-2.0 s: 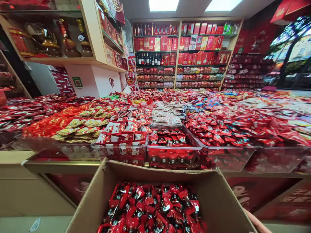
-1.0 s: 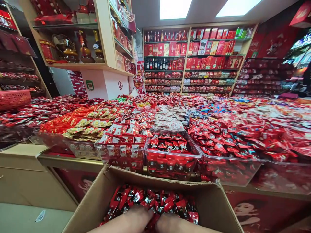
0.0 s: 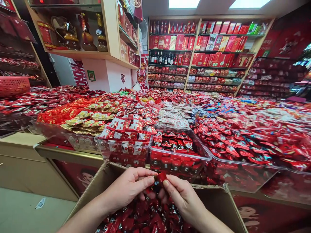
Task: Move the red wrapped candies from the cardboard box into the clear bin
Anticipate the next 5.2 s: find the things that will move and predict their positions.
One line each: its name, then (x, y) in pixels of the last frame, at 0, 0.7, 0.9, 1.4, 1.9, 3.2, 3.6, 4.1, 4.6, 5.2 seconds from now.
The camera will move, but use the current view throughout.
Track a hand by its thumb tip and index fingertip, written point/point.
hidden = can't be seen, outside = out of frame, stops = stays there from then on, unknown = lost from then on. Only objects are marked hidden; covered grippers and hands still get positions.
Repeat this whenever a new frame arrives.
red and black wrapped candy: (159, 181) (158, 175) (160, 175) (158, 131) (156, 140) hidden hidden hidden hidden hidden
red and black wrapped candy: hidden hidden hidden hidden hidden hidden (158, 196) (158, 179) (160, 175) (162, 178)
left hand: (156, 179)/(161, 177) (161, 182)/(158, 173) (156, 177)/(154, 171) (131, 165)/(134, 167) (130, 166)/(133, 166) (139, 225)/(147, 206) (161, 219)/(167, 201) (159, 182)/(157, 198) (154, 171)/(155, 187) (157, 176)/(157, 184)
right hand: (163, 183)/(158, 193) (163, 179)/(161, 176) (166, 173)/(166, 173) (158, 136)/(159, 130) (157, 140)/(158, 141) unknown

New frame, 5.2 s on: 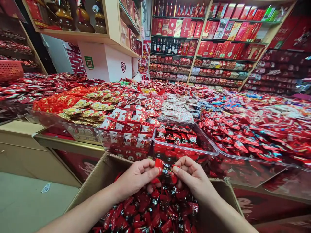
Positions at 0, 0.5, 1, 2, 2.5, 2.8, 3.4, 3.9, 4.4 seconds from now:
red and black wrapped candy: (166, 171) (158, 173) (173, 150) (169, 136) hidden hidden hidden hidden hidden
red and black wrapped candy: hidden hidden (144, 165) (141, 166) (138, 161) (144, 166) (153, 164) (150, 167) (180, 134)
left hand: (161, 169)/(160, 177) (160, 173)/(162, 164) (146, 156)/(151, 154) (147, 160)/(149, 163) (136, 148)/(148, 154) (138, 146)/(159, 148) (158, 172)/(156, 152) (155, 171)/(152, 149) (147, 161)/(150, 158)
right hand: (173, 167)/(176, 171) (170, 189)/(166, 185) (186, 163)/(180, 159) (169, 138)/(171, 137) (168, 128)/(170, 130) (155, 164)/(153, 163) (164, 165)/(164, 155) (163, 176)/(152, 165) (181, 132)/(187, 133)

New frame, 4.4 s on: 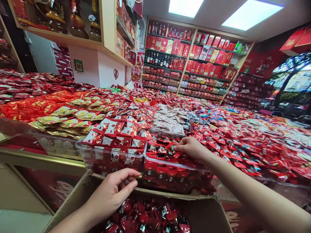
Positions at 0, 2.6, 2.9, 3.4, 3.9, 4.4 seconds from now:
red and black wrapped candy: hidden hidden (149, 204) (148, 196) (181, 156) (184, 150)
left hand: (138, 182)/(141, 178) outside/(142, 231) (152, 205)/(160, 217) (151, 195)/(150, 200) (141, 181)/(144, 182) (139, 186)/(144, 186)
right hand: (174, 146)/(180, 148) outside (157, 206)/(155, 220) (155, 205)/(152, 199) (189, 164)/(188, 162) (188, 148)/(185, 150)

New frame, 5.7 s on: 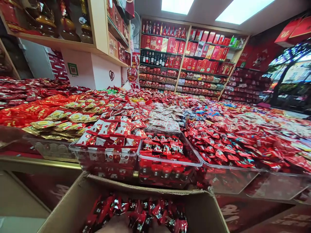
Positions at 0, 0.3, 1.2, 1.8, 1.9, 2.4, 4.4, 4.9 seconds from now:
red and black wrapped candy: hidden hidden (146, 197) (183, 150) (183, 149) hidden hidden hidden

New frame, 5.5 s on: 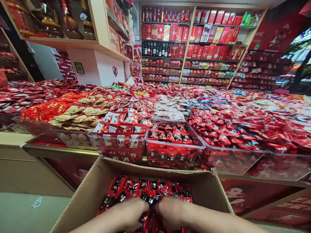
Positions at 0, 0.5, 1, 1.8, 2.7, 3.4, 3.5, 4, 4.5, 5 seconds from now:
red and black wrapped candy: hidden (155, 181) (154, 179) (153, 180) (156, 137) hidden hidden hidden hidden hidden
left hand: (136, 227)/(146, 219) (155, 183)/(154, 189) (151, 171)/(153, 174) (153, 182)/(153, 163) (147, 177)/(149, 166) (146, 178)/(150, 170) (146, 179)/(150, 170) (145, 213)/(150, 203) (141, 225)/(144, 225) (151, 178)/(149, 183)
right hand: (165, 222)/(163, 220) (160, 179)/(161, 178) (161, 185)/(156, 182) (157, 193)/(155, 176) (158, 139)/(161, 139) (155, 143)/(156, 146) (154, 142)/(156, 146) (155, 136)/(159, 140) (150, 217)/(154, 217) (152, 194)/(156, 192)

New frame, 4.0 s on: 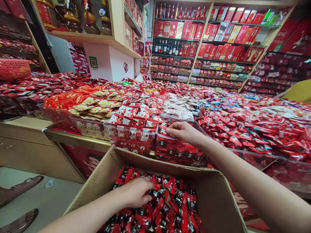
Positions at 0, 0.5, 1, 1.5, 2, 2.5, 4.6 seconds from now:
red and black wrapped candy: hidden hidden (158, 174) (160, 169) (166, 175) (170, 160) hidden
left hand: (151, 200)/(156, 193) (146, 210)/(148, 211) (159, 169)/(156, 173) (163, 177)/(162, 167) (159, 180)/(163, 175) (155, 168)/(157, 157) (146, 221)/(154, 205)
right hand: (166, 129)/(168, 135) (157, 203)/(160, 204) (159, 183)/(163, 182) (163, 178)/(163, 176) (167, 170)/(168, 175) (178, 163)/(176, 160) (178, 131)/(175, 132)

